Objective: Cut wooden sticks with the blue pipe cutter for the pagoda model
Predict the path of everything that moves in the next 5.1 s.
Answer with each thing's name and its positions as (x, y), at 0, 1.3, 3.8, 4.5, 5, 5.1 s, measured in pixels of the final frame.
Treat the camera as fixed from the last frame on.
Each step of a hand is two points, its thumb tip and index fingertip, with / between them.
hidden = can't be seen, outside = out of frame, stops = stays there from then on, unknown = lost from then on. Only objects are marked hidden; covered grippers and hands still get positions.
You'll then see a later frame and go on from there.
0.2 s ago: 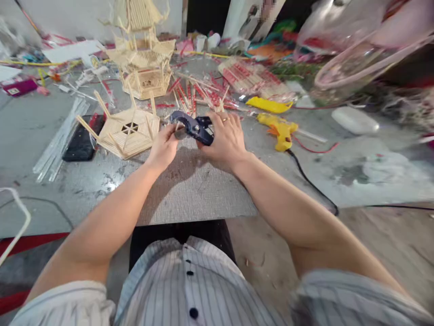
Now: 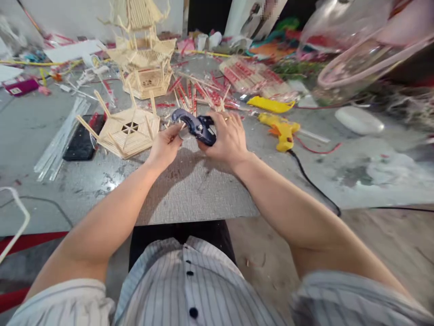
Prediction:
blue pipe cutter: (197, 127) (182, 129) (179, 127) (174, 122) (184, 121) (185, 121)
left hand: (187, 132)/(189, 135) (185, 130)/(177, 143) (185, 130)/(175, 144) (175, 116)/(174, 136) (191, 130)/(185, 141) (194, 133)/(186, 147)
right hand: (200, 142)/(201, 117) (199, 104)/(200, 101) (204, 93)/(206, 92) (176, 140)/(190, 122) (182, 159)/(187, 134) (186, 156)/(188, 131)

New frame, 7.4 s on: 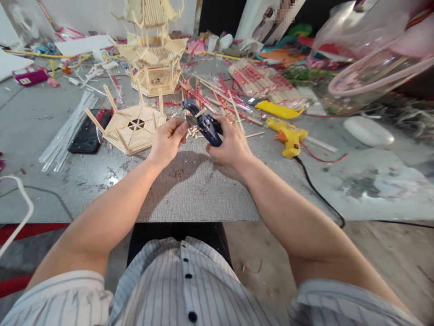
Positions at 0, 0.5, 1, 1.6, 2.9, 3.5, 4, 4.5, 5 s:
left hand: (192, 120)/(188, 132) (190, 121)/(186, 134) (189, 121)/(187, 132) (190, 123)/(188, 131) (195, 126)/(195, 132) (193, 129)/(192, 131) (196, 127)/(190, 138) (191, 131)/(194, 129) (191, 132)/(192, 128)
right hand: (209, 146)/(206, 121) (208, 147)/(206, 126) (208, 147)/(206, 130) (209, 146)/(211, 139) (211, 148)/(204, 125) (209, 150)/(204, 125) stops

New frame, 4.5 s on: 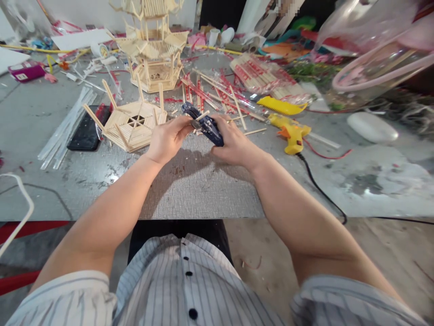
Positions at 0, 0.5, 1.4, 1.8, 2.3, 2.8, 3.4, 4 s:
left hand: (193, 127)/(195, 125) (192, 128)/(193, 124) (194, 125)/(185, 139) (194, 122)/(190, 134) (195, 122)/(190, 133) (195, 123)/(192, 131) (195, 121)/(191, 131) (193, 124)/(193, 128)
right hand: (214, 150)/(203, 120) (214, 150)/(202, 119) (211, 151)/(202, 121) (211, 147)/(205, 121) (212, 147)/(206, 122) (211, 146)/(208, 124) (211, 144)/(211, 132) (211, 145)/(209, 121)

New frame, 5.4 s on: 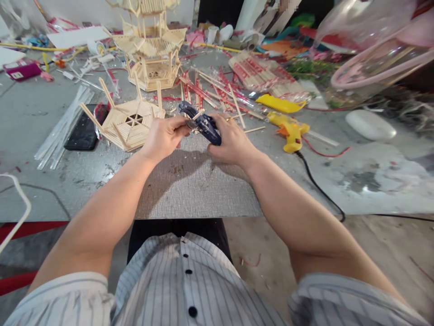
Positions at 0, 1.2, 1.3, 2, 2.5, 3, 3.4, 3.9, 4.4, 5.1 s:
left hand: (195, 125)/(192, 133) (187, 126)/(186, 129) (187, 126)/(186, 128) (188, 126)/(189, 128) (193, 126)/(185, 140) (191, 128)/(186, 140) (190, 127)/(190, 136) (190, 126)/(189, 136) (192, 124)/(192, 134) (191, 122)/(190, 131)
right hand: (209, 146)/(203, 118) (210, 149)/(202, 116) (210, 149)/(203, 116) (210, 150)/(202, 115) (211, 149)/(201, 115) (211, 147)/(201, 116) (210, 146)/(203, 118) (212, 145)/(205, 118) (211, 144)/(204, 119) (213, 143)/(208, 127)

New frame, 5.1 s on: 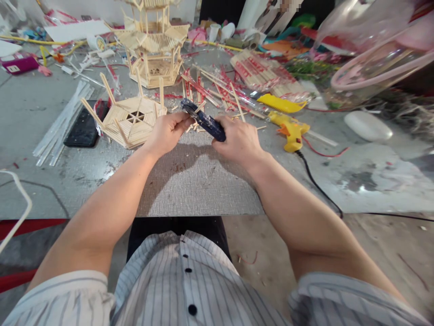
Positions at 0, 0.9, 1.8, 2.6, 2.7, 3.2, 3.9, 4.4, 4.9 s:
left hand: (194, 119)/(192, 129) (194, 123)/(194, 128) (196, 121)/(195, 126) (194, 121)/(190, 131) (196, 121)/(192, 131) (196, 121)/(189, 138) (197, 122)/(193, 135) stops
right hand: (215, 141)/(210, 125) (212, 142)/(209, 120) (216, 147)/(205, 115) (212, 148)/(207, 112) (211, 147)/(207, 112) (210, 148)/(200, 116) (213, 145)/(206, 117) (214, 145)/(206, 120) (215, 144)/(211, 129)

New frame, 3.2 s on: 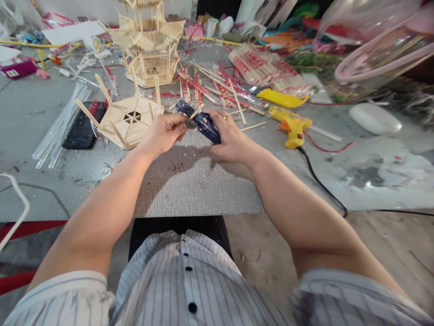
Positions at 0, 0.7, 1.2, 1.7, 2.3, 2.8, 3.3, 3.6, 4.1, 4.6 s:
blue pipe cutter: (203, 123) (204, 122) (204, 122) (204, 122) (209, 145) (208, 144) (207, 144) (207, 144) (204, 144) (212, 133)
left hand: (192, 120)/(187, 137) (193, 121)/(190, 134) (193, 120)/(188, 135) (192, 119)/(187, 133) (186, 137)/(183, 145) (185, 136)/(182, 144) (184, 136)/(182, 143) (183, 138)/(182, 144) (183, 137)/(182, 144) (182, 129)/(181, 139)
right hand: (208, 147)/(197, 114) (211, 144)/(203, 116) (212, 143)/(204, 119) (213, 142)/(209, 127) (211, 156)/(215, 161) (208, 155)/(212, 161) (208, 155)/(211, 161) (208, 155)/(212, 161) (204, 154)/(208, 156) (211, 144)/(203, 150)

